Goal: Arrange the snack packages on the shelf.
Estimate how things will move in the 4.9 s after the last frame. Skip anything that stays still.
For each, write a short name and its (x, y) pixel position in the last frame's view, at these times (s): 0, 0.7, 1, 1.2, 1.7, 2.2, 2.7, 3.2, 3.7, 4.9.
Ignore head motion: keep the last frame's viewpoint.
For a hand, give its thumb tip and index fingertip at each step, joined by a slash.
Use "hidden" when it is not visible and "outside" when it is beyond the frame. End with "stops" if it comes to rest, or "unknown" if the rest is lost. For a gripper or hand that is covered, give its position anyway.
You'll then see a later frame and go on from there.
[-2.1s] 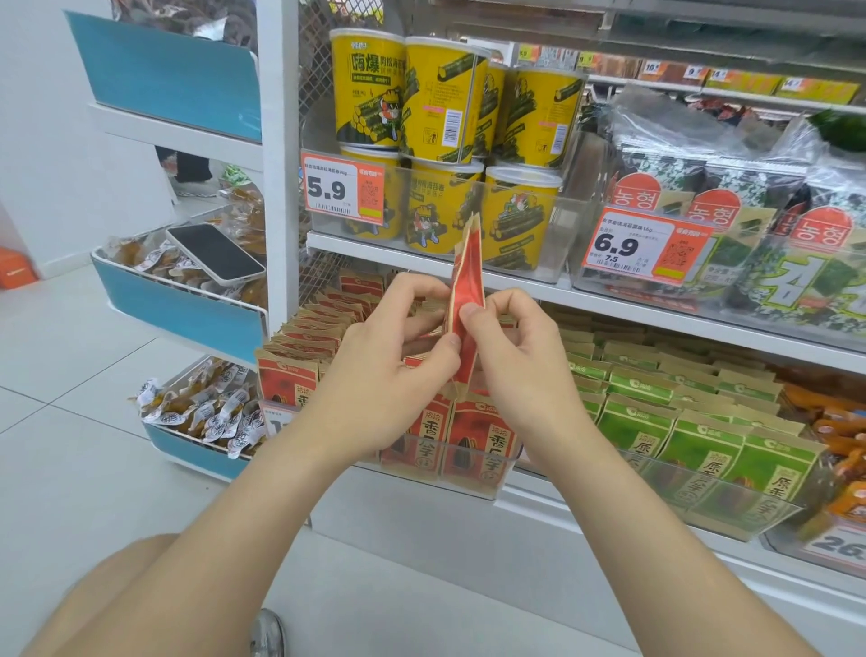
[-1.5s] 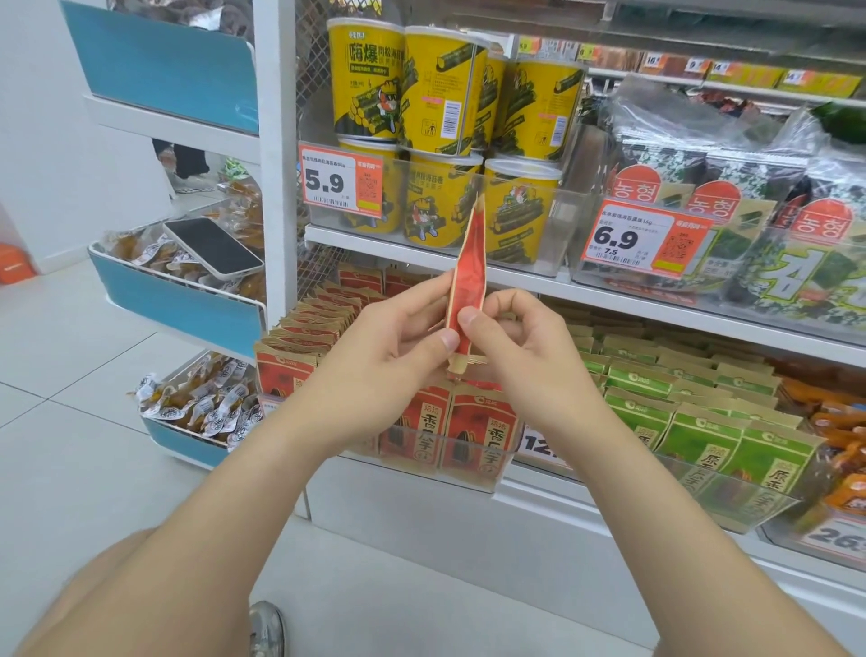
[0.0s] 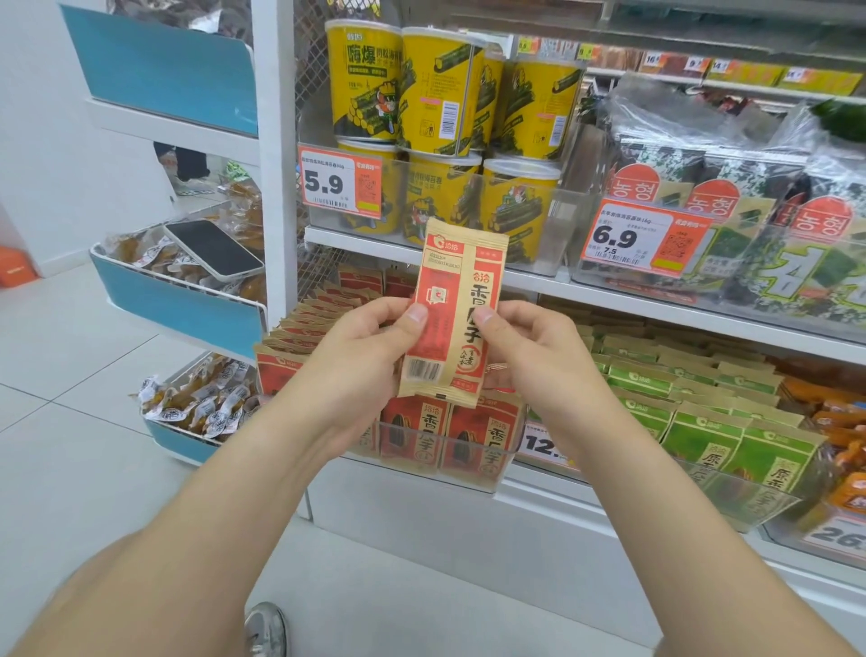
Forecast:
red and tan sunflower seed packet: (453, 312) (434, 343) (436, 375) (432, 386) (448, 385) (433, 351) (427, 339) (428, 317) (425, 310) (436, 353)
left hand: (419, 312)/(440, 318) (439, 315)/(410, 304) (451, 332)/(429, 320) (438, 331)/(414, 296) (428, 319)/(433, 339) (436, 323)/(418, 348) (419, 321)/(405, 323) (412, 314)/(411, 307) (444, 321)/(411, 344) (443, 355)/(421, 358)
right hand: (482, 311)/(467, 321) (460, 327)/(448, 316) (463, 337)/(479, 380) (460, 348)/(476, 384) (473, 327)/(480, 372) (435, 352)/(425, 364) (434, 368)/(417, 340) (457, 343)/(438, 321) (447, 363)/(442, 324) (463, 325)/(459, 331)

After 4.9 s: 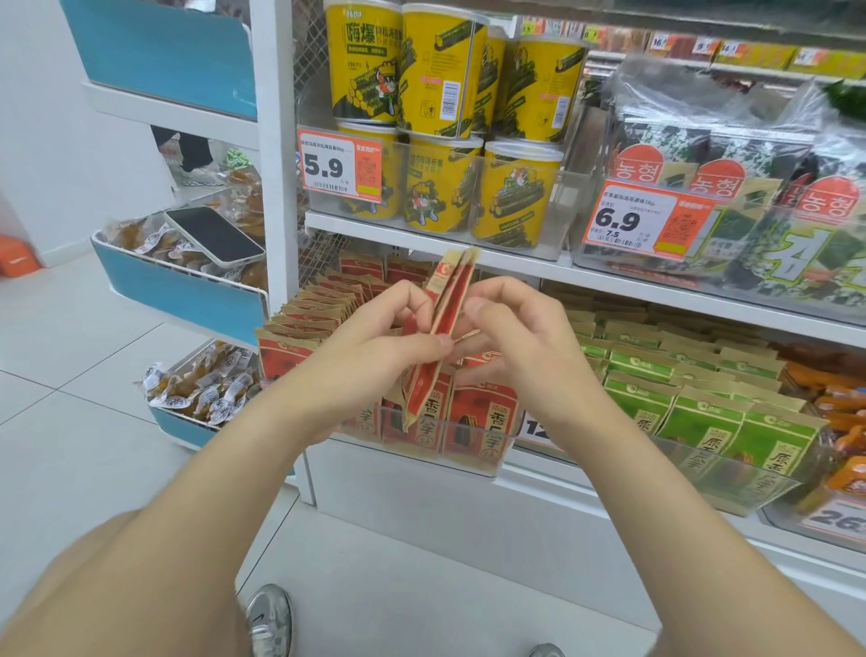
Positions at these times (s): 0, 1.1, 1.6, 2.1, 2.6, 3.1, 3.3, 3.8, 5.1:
red and tan sunflower seed packet: (437, 336) (435, 362) (435, 374) (450, 377) (456, 276) (384, 283) (377, 313) (380, 319) hidden
left hand: (443, 337)/(422, 341) (438, 314)/(453, 317) (425, 304)/(442, 308) (423, 302)/(443, 308) (367, 278)/(369, 288) (353, 328)/(356, 330) (340, 322)/(349, 339) (337, 317)/(345, 342) (355, 322)/(353, 345)
right hand: (463, 307)/(460, 313) (459, 303)/(462, 306) (469, 308)/(460, 303) (473, 303)/(474, 324) (452, 292)/(464, 273) (393, 282)/(395, 290) (390, 308)/(384, 302) (392, 313)/(401, 318) (394, 313)/(403, 307)

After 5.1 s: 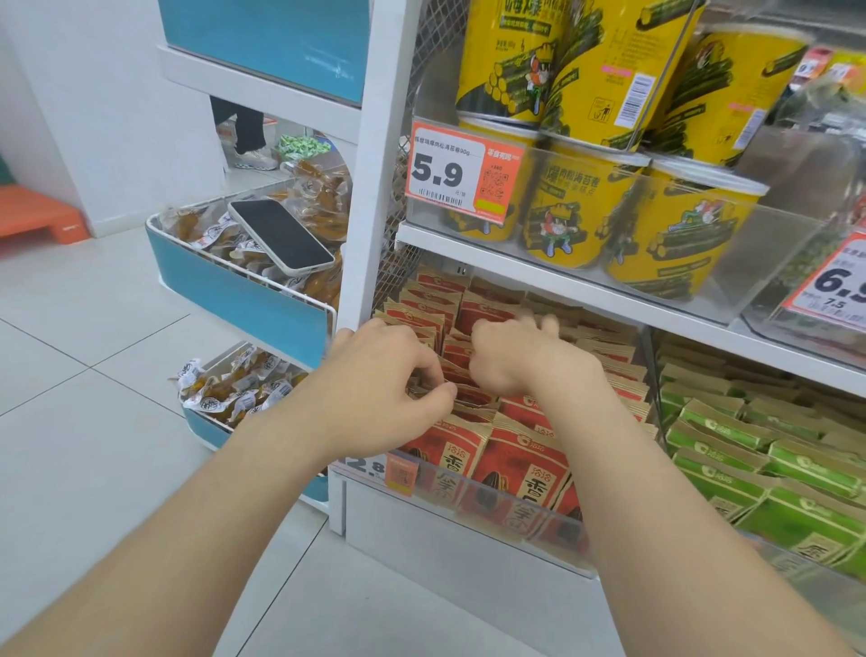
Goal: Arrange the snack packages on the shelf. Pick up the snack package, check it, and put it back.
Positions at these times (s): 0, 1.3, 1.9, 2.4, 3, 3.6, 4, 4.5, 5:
red and tan sunflower seed packet: (476, 317) (470, 318) (584, 430) (632, 443) (606, 439) (656, 369) (676, 374) (679, 366) (661, 355)
left hand: (460, 375)/(445, 397) (433, 360)/(439, 384) (558, 346)/(554, 312) (664, 356)/(651, 366) (623, 352)/(630, 387) (662, 367)/(644, 365) (679, 395)/(681, 375) (662, 412)/(662, 417) (608, 422)/(647, 406)
right hand: (486, 355)/(492, 344) (510, 321)/(488, 321) (686, 318)/(700, 303) (680, 379)/(672, 379) (638, 384)/(642, 447) (677, 364)/(671, 408) (702, 368)/(671, 441) (689, 365)/(703, 448) (631, 409)/(645, 456)

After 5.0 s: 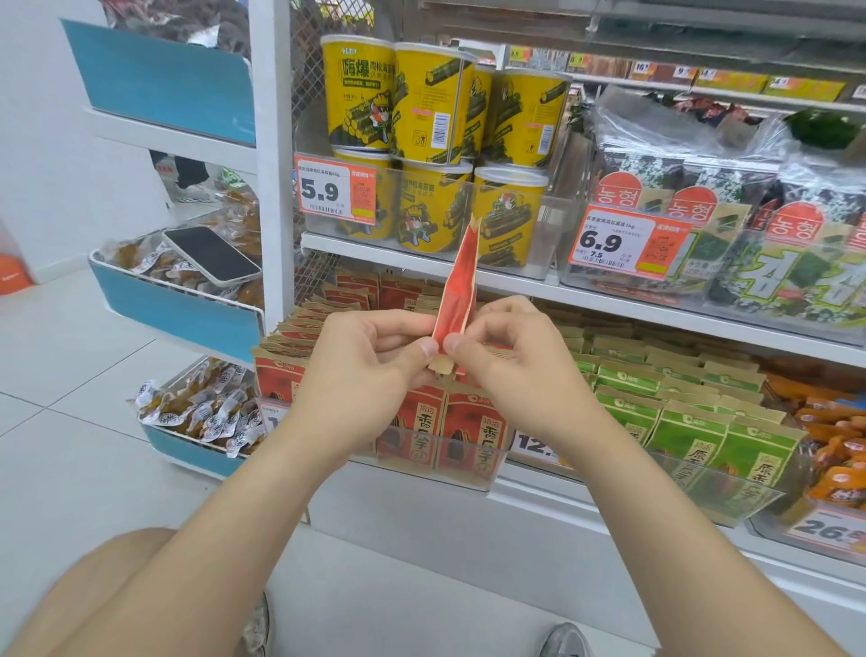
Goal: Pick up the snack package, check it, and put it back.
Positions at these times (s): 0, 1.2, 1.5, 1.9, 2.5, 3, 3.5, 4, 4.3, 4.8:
red and tan sunflower seed packet: (457, 298) (432, 366) (420, 406) (425, 408) (436, 363) (439, 324) (442, 313) (446, 299) (446, 293) (436, 291)
left hand: (429, 347)/(447, 331) (409, 323)/(430, 321) (452, 337)/(423, 324) (418, 326)/(427, 322) (437, 332)/(414, 339) (437, 358)/(409, 330) (420, 331)/(415, 307) (417, 336)/(415, 290) (422, 340)/(405, 315) (435, 363)/(404, 337)
right hand: (443, 336)/(452, 364) (465, 314)/(455, 325) (454, 325)/(454, 365) (449, 318)/(446, 356) (460, 340)/(433, 342) (448, 352)/(448, 331) (459, 343)/(446, 331) (463, 324)/(450, 309) (455, 361)/(455, 305) (440, 368)/(446, 299)

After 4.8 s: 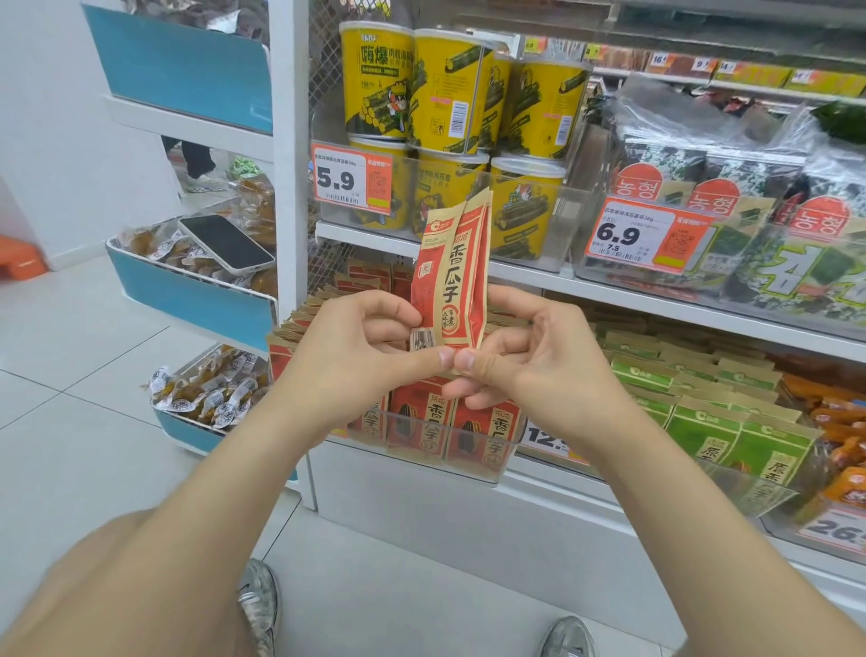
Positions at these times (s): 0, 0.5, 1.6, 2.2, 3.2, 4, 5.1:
red and tan sunflower seed packet: (452, 280) (444, 275) (427, 370) (420, 352) (418, 264) (386, 313) hidden
red and tan sunflower seed packet: hidden hidden hidden hidden hidden (397, 283) (372, 290)
left hand: (451, 352)/(419, 326) (446, 322)/(429, 323) (453, 324)/(456, 327) (395, 291)/(429, 306) (353, 325)/(375, 329) (355, 329)/(361, 348) (348, 308)/(353, 311)
right hand: (455, 357)/(462, 289) (449, 346)/(458, 272) (474, 313)/(464, 319) (442, 340)/(421, 352) (433, 258)/(445, 263) (401, 307)/(399, 311) (421, 309)/(390, 292)

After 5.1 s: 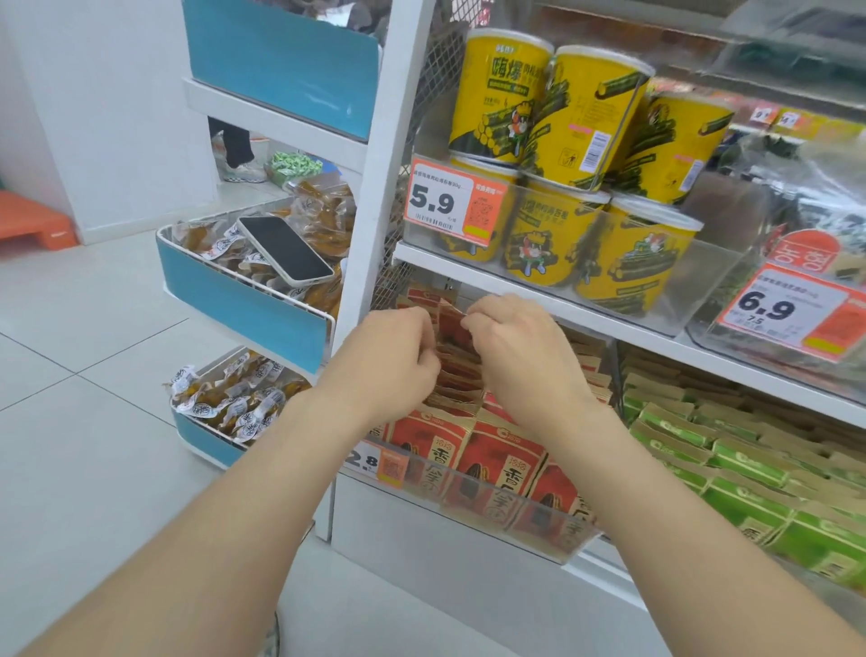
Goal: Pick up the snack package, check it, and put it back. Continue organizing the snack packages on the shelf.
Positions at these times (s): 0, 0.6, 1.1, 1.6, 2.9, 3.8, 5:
red and tan sunflower seed packet: (455, 326) (597, 372) (620, 425) (607, 433) (597, 453) (630, 363) (608, 362)
left hand: (431, 347)/(434, 350) (577, 331)/(572, 311) (637, 369)/(636, 364) (601, 369)/(611, 383) (588, 361)/(599, 371) (600, 392)/(627, 362) (591, 385)/(580, 370)
right hand: (507, 356)/(475, 331) (654, 330)/(629, 337) (639, 382)/(628, 373) (647, 369)/(628, 373) (625, 373)/(621, 387) (622, 387)/(632, 371) (609, 413)/(653, 343)

